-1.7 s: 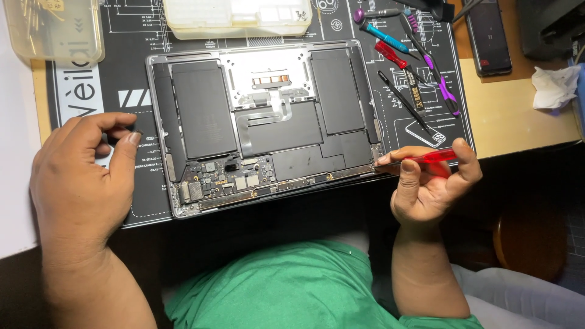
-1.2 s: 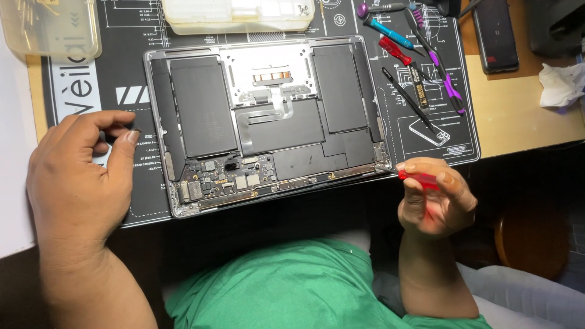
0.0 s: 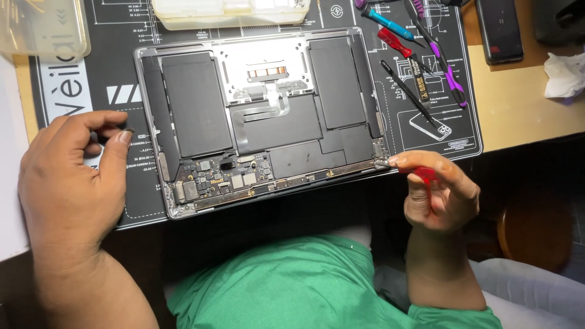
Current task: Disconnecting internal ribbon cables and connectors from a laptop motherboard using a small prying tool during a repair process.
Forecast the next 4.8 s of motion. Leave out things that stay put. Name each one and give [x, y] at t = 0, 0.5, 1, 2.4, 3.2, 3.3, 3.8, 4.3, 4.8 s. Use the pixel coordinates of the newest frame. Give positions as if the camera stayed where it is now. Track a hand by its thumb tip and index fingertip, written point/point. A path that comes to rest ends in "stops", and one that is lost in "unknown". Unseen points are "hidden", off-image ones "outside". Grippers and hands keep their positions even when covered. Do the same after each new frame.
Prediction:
red-handled screwdriver: [419, 172] [419, 174] [421, 168] [423, 168] [391, 186] [386, 185] [375, 175] [415, 174] [366, 202]
small silver metal piece: [128, 131] [129, 129] [130, 128] [130, 128] [130, 128] [130, 129] [135, 130] [221, 167] [328, 213]
left hand: [121, 135]/[122, 121] [123, 133]/[129, 120] [124, 133]/[126, 115] [126, 132]/[126, 116] [126, 133]/[126, 116] [126, 133]/[126, 116] [122, 134]/[127, 120] [131, 139]/[121, 133] [317, 215]/[317, 215]
right hand: [414, 178]/[438, 166] [426, 186]/[435, 171] [430, 178]/[448, 165] [404, 171]/[454, 161] [380, 173]/[377, 164] [383, 172]/[376, 164] [387, 176]/[386, 166] [405, 187]/[395, 165] [366, 213]/[354, 193]

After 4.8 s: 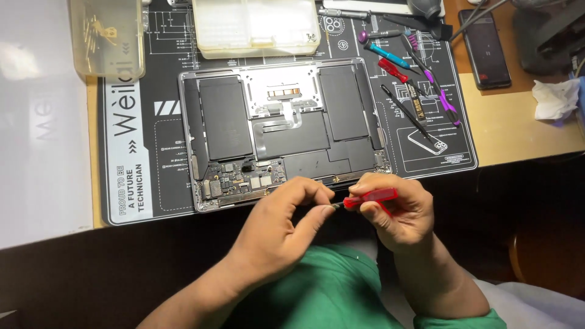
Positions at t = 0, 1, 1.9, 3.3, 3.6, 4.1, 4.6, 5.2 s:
red-handled screwdriver: [367, 198] [430, 170] [424, 187] [432, 164] [426, 165] [425, 169] [411, 183] [419, 177]
small silver metal piece: [335, 206] hidden [386, 188] [391, 168] [386, 169] stops
left hand: [325, 207]/[325, 208] [185, 137]/[178, 129] [384, 192]/[380, 187] [202, 144]/[194, 133] [163, 135]/[155, 125] [168, 136]/[159, 124] stops
right hand: [367, 207]/[357, 192] [421, 172]/[450, 153] [418, 194]/[453, 171] [427, 164]/[456, 146] [420, 166]/[446, 147] [417, 168]/[445, 151] [407, 184]/[426, 178] [414, 177]/[441, 168]

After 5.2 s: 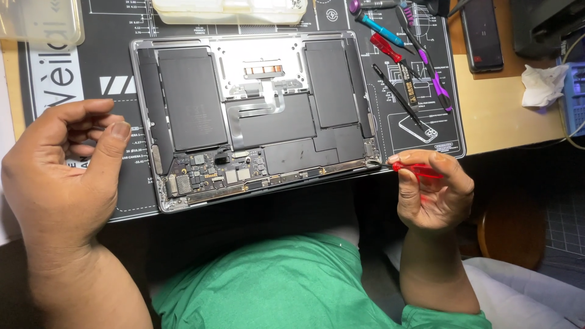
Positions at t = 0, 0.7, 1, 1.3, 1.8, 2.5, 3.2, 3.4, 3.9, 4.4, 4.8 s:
red-handled screwdriver: [411, 170] [412, 170] [411, 170] [411, 170] [427, 163] outside outside outside outside [362, 164] [383, 152]
small silver metal piece: [373, 164] [373, 163] [373, 163] [373, 163] [385, 156] outside outside outside outside [317, 170] [343, 162]
left hand: [120, 120]/[107, 105] [120, 119]/[107, 105] [121, 118]/[108, 106] [122, 119]/[109, 105] [121, 119]/[110, 105] [276, 16]/outside [267, 5]/outside [266, 3]/[262, 0] outside unknown
right hand: [405, 169]/[436, 161] [406, 170]/[437, 164] [405, 168]/[437, 161] [406, 168]/[438, 161] [423, 164]/[459, 156] outside outside outside outside [351, 166]/[392, 151] [380, 154]/[413, 136]

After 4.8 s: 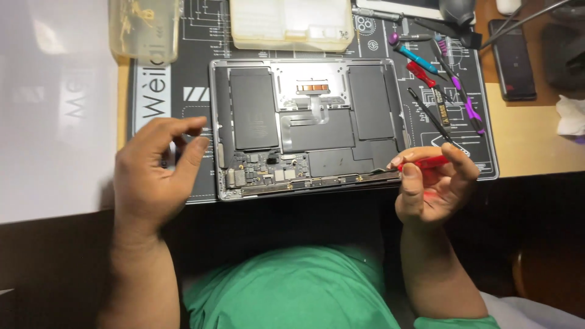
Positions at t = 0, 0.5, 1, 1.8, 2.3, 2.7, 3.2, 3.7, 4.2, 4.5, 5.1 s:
red-handled screwdriver: [416, 164] [408, 168] [400, 179] [389, 186] [385, 183] [391, 178] [387, 183] [388, 180] [384, 184] [385, 182] [389, 176]
small silver metal piece: [378, 171] [370, 175] stops
left hand: [204, 141]/[206, 125] [217, 143]/[214, 122] stops
right hand: [412, 166]/[446, 150] [400, 168]/[430, 155] [391, 177]/[423, 173] [378, 186]/[399, 185] [379, 196]/[396, 181] [399, 188]/[407, 169] [384, 196]/[403, 182] [389, 185]/[409, 173] [378, 196]/[398, 182] [377, 194]/[401, 180] [386, 185]/[415, 176]

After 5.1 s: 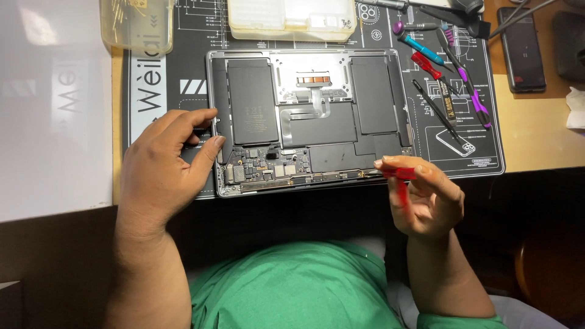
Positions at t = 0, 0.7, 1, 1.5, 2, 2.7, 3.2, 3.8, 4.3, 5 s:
red-handled screwdriver: [393, 173] [399, 171] [413, 165] [449, 39] outside outside outside outside outside outside
small silver metal piece: [368, 173] [379, 134] [384, 115] [394, 80] [336, 1] outside [399, 10] [396, 33] [398, 35] [396, 39]
left hand: [217, 140]/[214, 118] [217, 140]/[214, 118] [218, 140]/[215, 118] [217, 108]/[214, 103] [325, 35]/[316, 20] [317, 11]/[309, 24] outside outside [275, 1]/[296, 11] [302, 17]/[306, 23]
right hand: [390, 182]/[420, 173] [385, 174]/[428, 170] [393, 169]/[446, 163] [412, 57]/[492, 12] outside outside outside [410, 16]/outside [413, 18]/outside [409, 22]/outside

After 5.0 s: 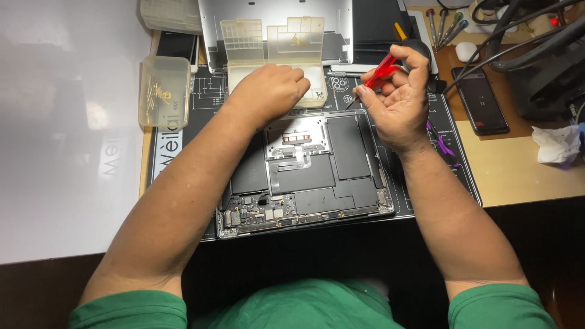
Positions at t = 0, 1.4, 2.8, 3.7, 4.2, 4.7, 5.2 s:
red-handled screwdriver: [378, 73] [309, 213] [287, 219] [286, 228] [277, 230] [281, 230] [278, 227]
small silver metal piece: [352, 102] [284, 221] [269, 222] [268, 223] stops
left hand: [286, 88]/[290, 92] [202, 184]/[202, 181] [206, 183]/[202, 181] stops
right hand: [361, 89]/[391, 54] [305, 222]/[322, 204] [289, 223]/[291, 217] [281, 230]/[286, 232] [280, 238]/[282, 239] [286, 231]/[280, 224] [282, 237]/[284, 222]

